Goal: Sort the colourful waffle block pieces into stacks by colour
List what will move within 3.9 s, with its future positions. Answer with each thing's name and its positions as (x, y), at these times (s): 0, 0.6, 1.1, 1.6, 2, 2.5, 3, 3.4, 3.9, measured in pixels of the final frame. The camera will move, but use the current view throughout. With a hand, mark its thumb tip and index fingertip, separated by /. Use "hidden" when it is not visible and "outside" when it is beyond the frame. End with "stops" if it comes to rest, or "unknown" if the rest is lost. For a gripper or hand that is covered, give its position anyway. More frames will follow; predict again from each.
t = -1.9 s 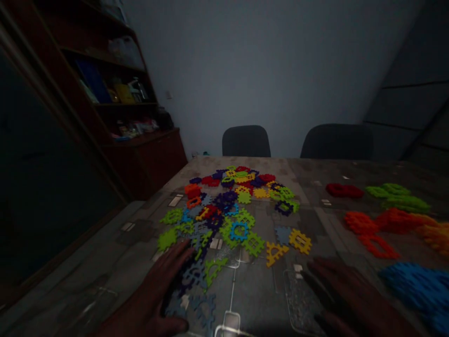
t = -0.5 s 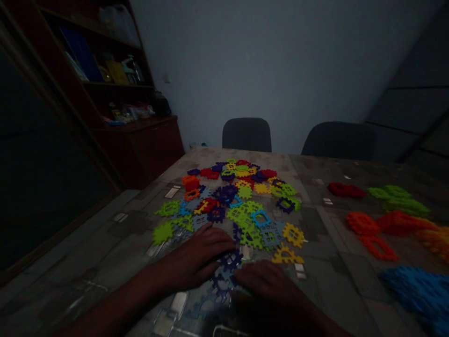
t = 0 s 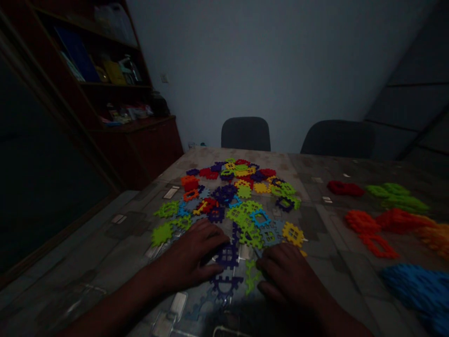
purple square window waffle piece: (227, 256) (227, 256) (227, 256) (227, 256) (227, 256) (226, 257) (227, 257) (216, 248) (212, 246)
purple waffle piece: hidden (219, 223) (218, 229) (221, 240) (224, 249) (223, 250) (224, 252) (215, 244) (211, 242)
left hand: (220, 261)/(231, 240) (214, 240)/(225, 233) (206, 237)/(221, 227) (214, 234)/(220, 226) (216, 240)/(223, 234) (221, 264)/(225, 229) (221, 272)/(235, 238) (212, 258)/(224, 226) (208, 258)/(217, 222)
right hand: (260, 279)/(255, 268) (264, 254)/(254, 249) (248, 239)/(239, 226) (253, 240)/(244, 235) (251, 242)/(243, 240) (252, 243)/(243, 240) (257, 233)/(249, 231) (248, 254)/(245, 259) (235, 298)/(227, 284)

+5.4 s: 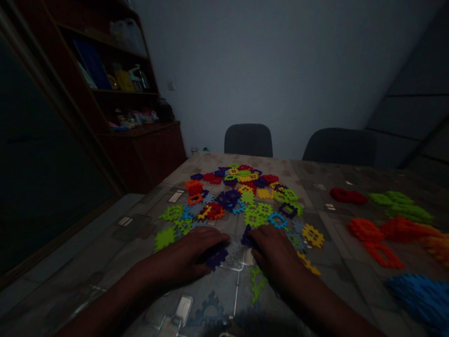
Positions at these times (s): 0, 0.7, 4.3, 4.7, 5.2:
purple square window waffle piece: (216, 256) (212, 257) (448, 286) outside outside
purple waffle piece: (214, 253) (210, 254) (436, 278) outside outside
purple arch waffle piece: (247, 238) (247, 238) outside stops
purple triangle waffle piece: (247, 236) (247, 236) outside stops
left hand: (206, 270)/(229, 242) (204, 272)/(226, 238) (438, 299)/outside outside outside
right hand: (258, 251)/(249, 241) (260, 249)/(249, 240) outside outside outside

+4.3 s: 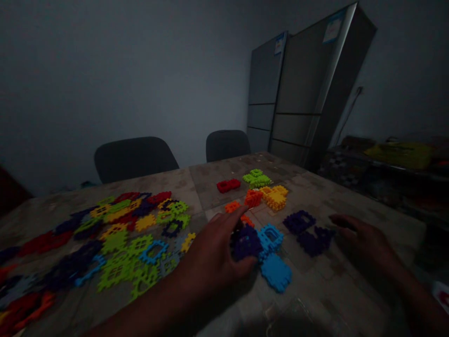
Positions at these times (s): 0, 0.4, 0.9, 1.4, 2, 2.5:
purple square window waffle piece: (245, 243) (296, 217) (301, 225) (295, 222) stops
purple waffle piece: (243, 240) (295, 214) (295, 217) stops
left hand: (245, 256)/(248, 207) (301, 224)/(294, 194) (308, 230)/(296, 200) (284, 216)/(281, 210) (293, 222)/(289, 218) (292, 222)/(290, 217)
right hand: (341, 227)/(331, 220) (341, 227)/(333, 223) (340, 228)/(330, 224) (309, 228)/(300, 216) (304, 227)/(294, 215) (313, 223)/(303, 214)

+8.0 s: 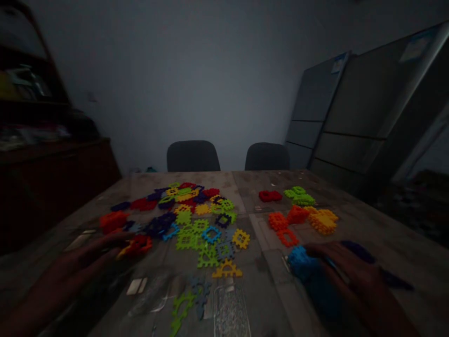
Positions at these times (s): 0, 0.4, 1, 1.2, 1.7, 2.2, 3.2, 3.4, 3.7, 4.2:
green triangle waffle piece: (182, 310) (182, 310) (182, 310) (182, 310) (181, 319) (172, 312) (157, 285) (154, 282) (153, 285) (155, 292)
yellow triangle waffle piece: (227, 270) (227, 270) (227, 270) (227, 270) (227, 270) (222, 276) (213, 288) (217, 286) stops
grey square window waffle piece: (225, 250) (225, 250) (225, 250) (225, 250) (225, 250) (225, 250) (204, 277) (200, 283) stops
grey arch waffle piece: (201, 294) (201, 294) (194, 295) (184, 301) (189, 295) (181, 289) stops
right hand: (320, 262)/(306, 254) (237, 296)/(223, 302) (209, 315)/(193, 295) (207, 315)/(188, 310) (211, 315)/(192, 311) (218, 285)/(208, 288) (224, 275)/(210, 264) (227, 266)/(216, 257) (225, 266)/(219, 248) (220, 262)/(214, 240)

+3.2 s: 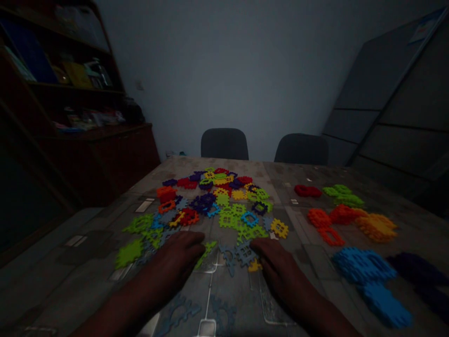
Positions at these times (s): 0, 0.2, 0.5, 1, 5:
yellow triangle waffle piece: (255, 265) (274, 296) stops
light blue square frame waffle piece: (250, 219) (250, 219) (250, 219) (250, 219) (263, 231)
grey square window waffle piece: (245, 254) (244, 292) stops
heap of mixed-colour waffle pieces: (215, 197) (215, 197) (215, 197) (215, 197) (216, 220)
left hand: (194, 252)/(204, 254) (198, 257)/(203, 251) (191, 258)/(204, 238) (191, 264)/(206, 245) unknown
right hand: (267, 256)/(252, 244) (269, 249)/(256, 239) (264, 249)/(257, 231) (258, 244)/(251, 223) (235, 178)/(232, 180)

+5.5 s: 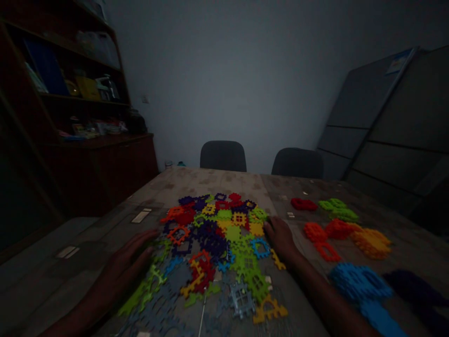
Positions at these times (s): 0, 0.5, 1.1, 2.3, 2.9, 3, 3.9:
yellow square waffle piece: (278, 259) (269, 264) hidden (263, 265) (263, 265) (263, 265) hidden
purple square frame waffle piece: hidden (266, 230) (266, 230) (267, 231) (257, 235) (253, 235) (232, 249)
purple triangle waffle piece: hidden hidden (206, 257) (200, 249) (172, 308) stops
left hand: (157, 246)/(162, 236) (204, 263)/(214, 255) (209, 267)/(216, 250) (201, 243)/(208, 236) (168, 224)/(173, 220) (174, 233)/(179, 231) (194, 239)/(192, 238)
right hand: (261, 224)/(263, 220) (270, 258)/(260, 250) (262, 270)/(250, 266) (265, 236)/(268, 228) (257, 241)/(256, 229) (255, 244)/(253, 232) (239, 259)/(230, 234)

